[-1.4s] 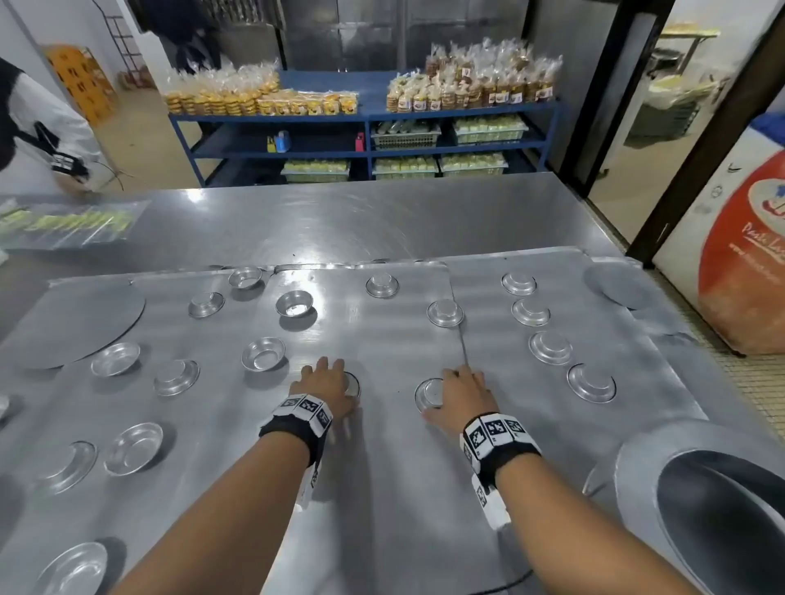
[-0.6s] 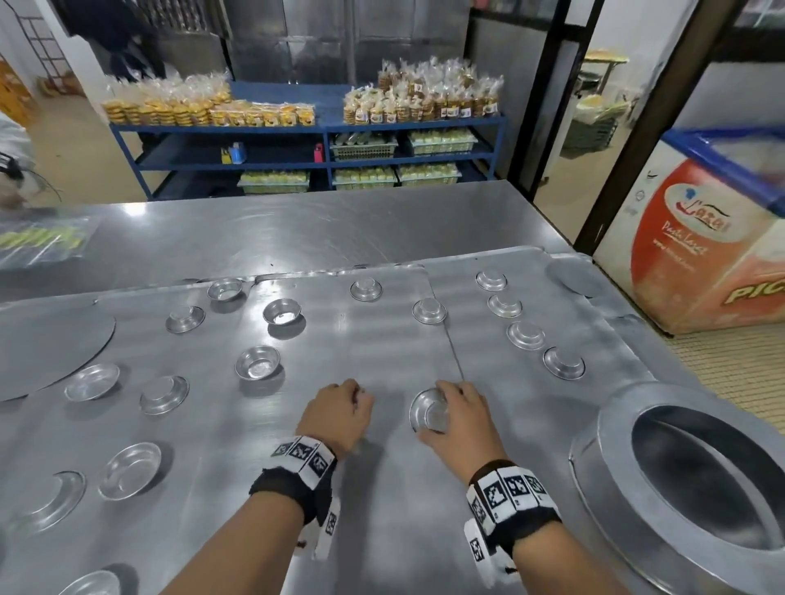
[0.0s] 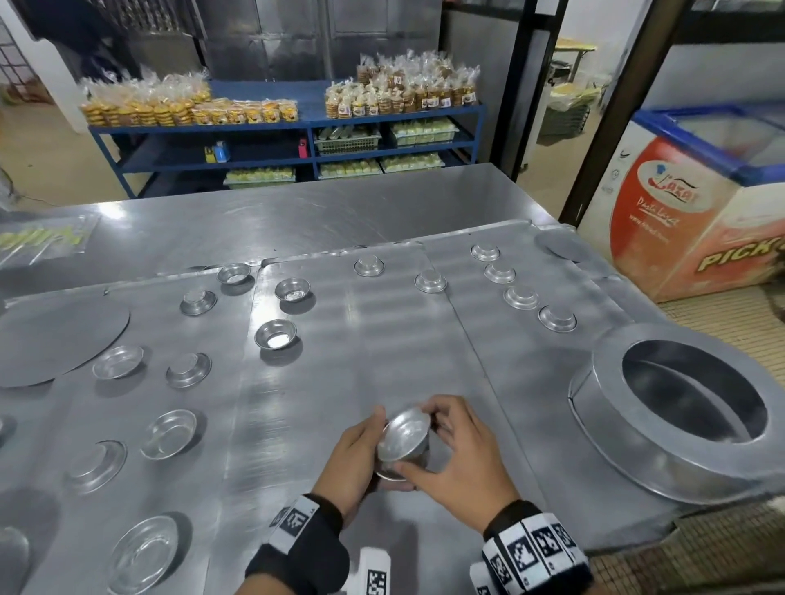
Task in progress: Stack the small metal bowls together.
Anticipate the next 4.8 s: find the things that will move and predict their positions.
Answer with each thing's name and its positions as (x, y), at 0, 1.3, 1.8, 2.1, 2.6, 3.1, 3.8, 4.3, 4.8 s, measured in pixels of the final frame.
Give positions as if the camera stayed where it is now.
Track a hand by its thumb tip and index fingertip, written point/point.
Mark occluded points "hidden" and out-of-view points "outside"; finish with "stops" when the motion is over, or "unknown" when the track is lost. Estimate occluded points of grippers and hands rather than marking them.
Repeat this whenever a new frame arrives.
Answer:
small metal bowl: (392, 464) (447, 368) (436, 379) (426, 396) (427, 418) (428, 409) (431, 393) (424, 391) (418, 396)
small metal bowl: (404, 437) (446, 366) (435, 377) (426, 394) (426, 415) hidden hidden hidden hidden
small metal bowl: (557, 319) hidden (547, 321) (525, 327) (454, 381) (428, 401) (430, 390) (423, 388) (417, 393)
small metal bowl: (521, 297) (521, 297) (521, 297) (521, 297) (521, 297) (521, 297) (521, 297) (513, 296) (455, 319)
left hand: (385, 413)/(414, 432) (442, 364)/(448, 359) (432, 378)/(438, 369) (425, 391)/(430, 388) (421, 376)/(433, 397) (429, 404)/(432, 393) (429, 393)/(432, 379) (420, 392)/(423, 379) (418, 373)/(421, 381)
right hand: (396, 472)/(422, 413) (529, 321)/(556, 309) (555, 321)/(567, 314) (519, 337)/(546, 314) (445, 411)/(469, 365) (437, 432)/(447, 391) (496, 324)/(499, 309) (507, 299)/(528, 289) (443, 341)/(458, 303)

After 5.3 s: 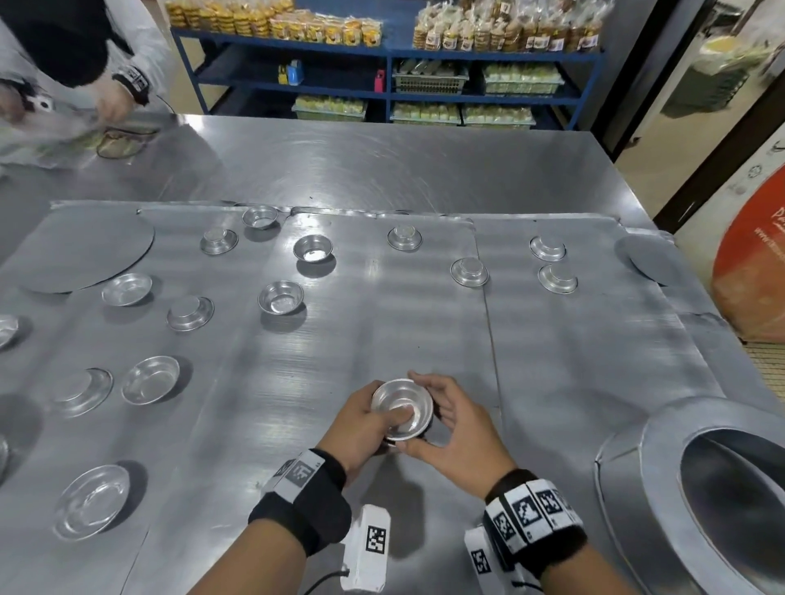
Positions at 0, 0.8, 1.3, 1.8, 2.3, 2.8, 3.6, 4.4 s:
small metal bowl: (401, 415) (387, 408) (370, 413) (368, 423) (380, 425) (415, 409) (430, 386) (403, 408)
small metal bowl: (401, 409) (387, 402) (369, 408) (368, 417) hidden hidden hidden hidden
small metal bowl: (470, 271) (463, 270) (460, 274) (412, 335) (380, 417) (414, 403) (428, 381) (403, 403)
small metal bowl: (557, 278) (557, 278) (557, 278) (557, 278) (557, 278) (557, 278) (551, 278) (444, 367)
left hand: (411, 412)/(410, 396) (390, 407)/(390, 392) (378, 409)/(373, 393) (370, 392)/(375, 400) (382, 413)/(384, 401) (409, 397)/(416, 392) (426, 373)/(431, 369) (409, 386)/(413, 387)
right hand: (397, 449)/(413, 383) (459, 289)/(464, 269) (455, 281)/(467, 265) (395, 354)/(414, 316) (382, 454)/(392, 395) (482, 351)/(485, 324) (545, 280)/(564, 277) (444, 409)/(448, 342)

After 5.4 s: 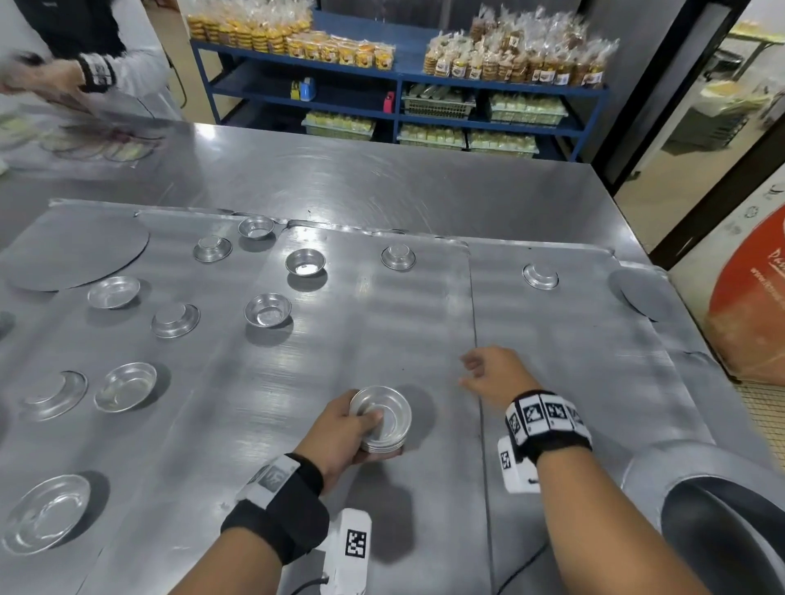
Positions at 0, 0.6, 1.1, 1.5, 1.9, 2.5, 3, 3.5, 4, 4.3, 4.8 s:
small metal bowl: (380, 426) (411, 372) (411, 381) (396, 399) (367, 426) (305, 444) (241, 449) (202, 452) (190, 470) (204, 467) (260, 450)
small metal bowl: (380, 416) (421, 353) (422, 362) (401, 386) (360, 422) hidden hidden hidden hidden hidden hidden
small metal bowl: (541, 276) (536, 272) (527, 285) (493, 311) (404, 377) (290, 441) (224, 442) (181, 444) (167, 464) (182, 465) hidden
small metal bowl: (269, 310) (269, 310) (269, 310) (269, 310) (269, 310) (269, 310) (269, 310) (261, 308) (252, 324) (230, 383) (257, 442)
left hand: (382, 416)/(386, 406) (411, 363)/(412, 358) (412, 373)/(414, 367) (396, 391)/(398, 385) (365, 386)/(376, 398) (309, 436)/(317, 419) (241, 434)/(248, 423) (198, 442)/(203, 433) (185, 462)/(188, 455) (195, 424)/(210, 434) (260, 443)/(265, 430)
right hand: (462, 384)/(460, 364) (527, 293)/(540, 277) (523, 290)/(540, 280) (477, 320)/(502, 295) (394, 399)/(426, 352) (299, 485)/(332, 428) (281, 439)/(272, 402) (242, 329)/(275, 299) (233, 350)/(261, 306) (208, 424)/(224, 360) (231, 505)/(239, 417)

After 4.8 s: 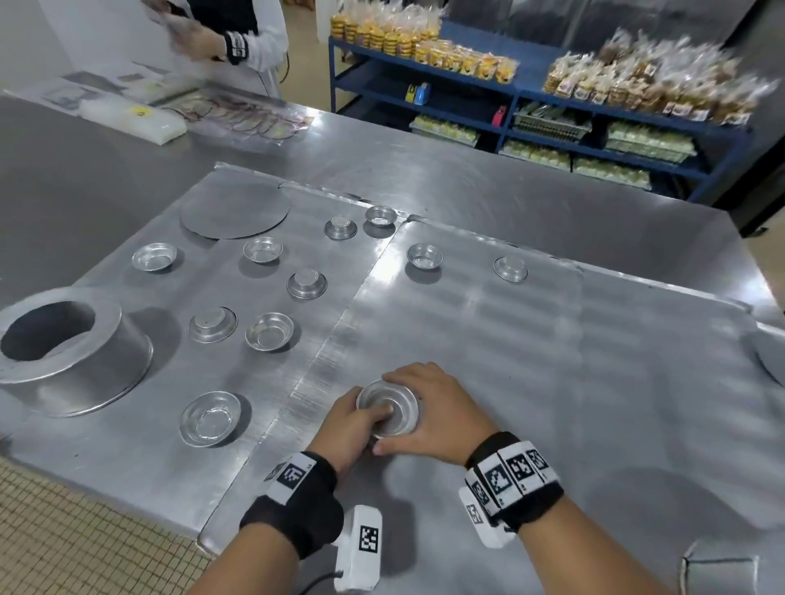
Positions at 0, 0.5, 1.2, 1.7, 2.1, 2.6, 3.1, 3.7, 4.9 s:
small metal bowl: (388, 416) (376, 408) (353, 393) (357, 397) (373, 402) (406, 416) (437, 451) (464, 499) (484, 481)
small metal bowl: (388, 407) (376, 397) (351, 379) (356, 386) (373, 393) hidden hidden hidden hidden
small metal bowl: (424, 256) (424, 256) (419, 255) (409, 282) (407, 345) (410, 409) (443, 445) (470, 501) hidden
left hand: (393, 409)/(390, 399) (379, 400)/(375, 389) (356, 378)/(352, 375) (357, 390)/(356, 380) (372, 351)/(380, 373) (412, 412)/(409, 401) (445, 448)/(452, 431) (454, 504)/(459, 498) (282, 411)/(277, 379)
right hand: (374, 454)/(380, 381) (412, 376)/(409, 341) (410, 266)/(429, 242) (397, 302)/(418, 266) (389, 374)/(405, 320) (393, 445)/(410, 375) (453, 440)/(448, 435) (479, 506)/(478, 484) (324, 399)/(339, 387)

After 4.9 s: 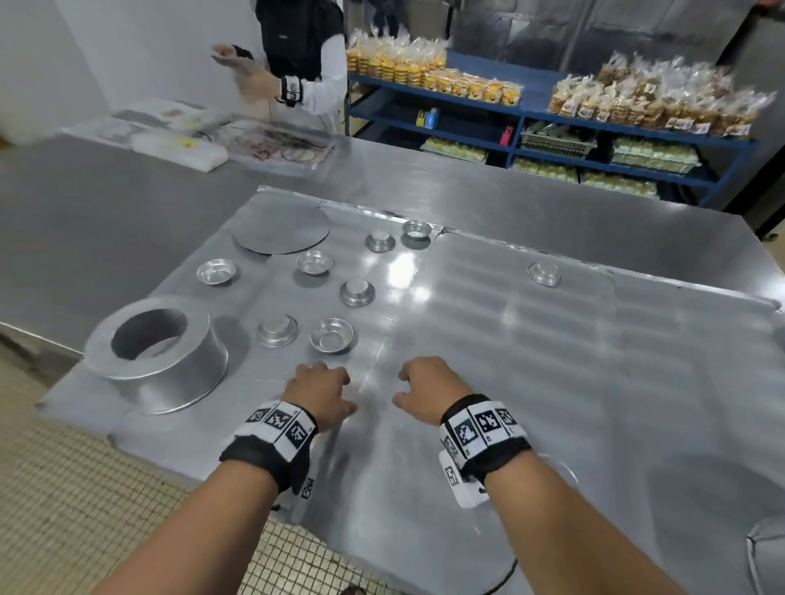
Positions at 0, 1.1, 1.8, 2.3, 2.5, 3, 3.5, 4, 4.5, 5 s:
shallow metal bowl: hidden (251, 436) (297, 426) (259, 406) (238, 401) (237, 397) (257, 389) (281, 372) (276, 367) (272, 356)
shallow metal bowl: (331, 335) (321, 340) (294, 420) (260, 405) (239, 399) (240, 396) (259, 388) hidden hidden hidden
shallow metal bowl: (277, 330) (277, 330) (277, 330) (277, 330) (277, 330) (278, 326) (275, 340) (280, 365) (278, 366) (275, 357)
left hand: (357, 404)/(347, 376) (282, 442)/(259, 418) (299, 424)/(296, 413) (257, 406)/(262, 385) (236, 401)/(243, 375) (237, 396)/(244, 374) (253, 343)/(268, 369) (286, 368)/(287, 356) (279, 365)/(280, 348) (274, 353)/(276, 340)
right hand: (398, 391)/(407, 381) (315, 364)/(330, 326) (288, 459)/(284, 384) (285, 425)/(278, 369) (273, 367)/(277, 332) (265, 342)/(285, 315) (263, 362)/(275, 317) (271, 391)/(284, 342) (329, 333)/(332, 309) (344, 299)/(366, 286)

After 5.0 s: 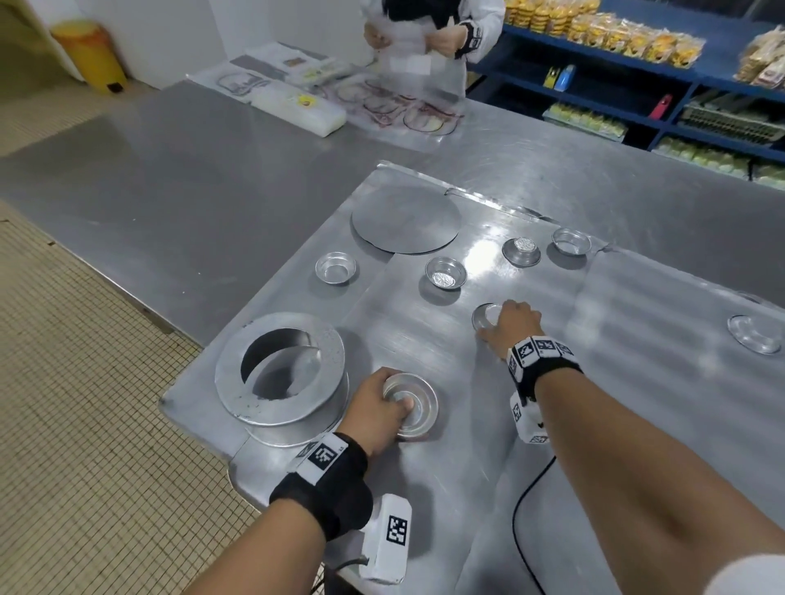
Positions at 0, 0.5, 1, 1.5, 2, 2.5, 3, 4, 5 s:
shallow metal bowl: (408, 407) (405, 420) (424, 430) (410, 411) (404, 401) (398, 400) (401, 400) (364, 381) (294, 355)
shallow metal bowl: (489, 319) (464, 352) (426, 418) (411, 408) (404, 399) (398, 398) (401, 398) hidden hidden
shallow metal bowl: (445, 274) (445, 274) (445, 274) (445, 274) (445, 274) (444, 285) (441, 360) (363, 375) (293, 350)
left hand: (410, 403)/(412, 385) (415, 409)/(414, 398) (433, 390)/(426, 397) (412, 398)/(412, 389) (403, 387)/(403, 383) (391, 385)/(393, 379) (403, 352)/(406, 374) (365, 381)/(367, 358) (294, 351)/(292, 331)
right hand: (482, 328)/(507, 313) (449, 375)/(468, 326) (422, 460)/(448, 401) (416, 447)/(421, 380) (437, 314)/(448, 288) (441, 307)/(461, 277) (440, 397)/(445, 337) (416, 401)/(414, 346) (318, 291)/(334, 254)

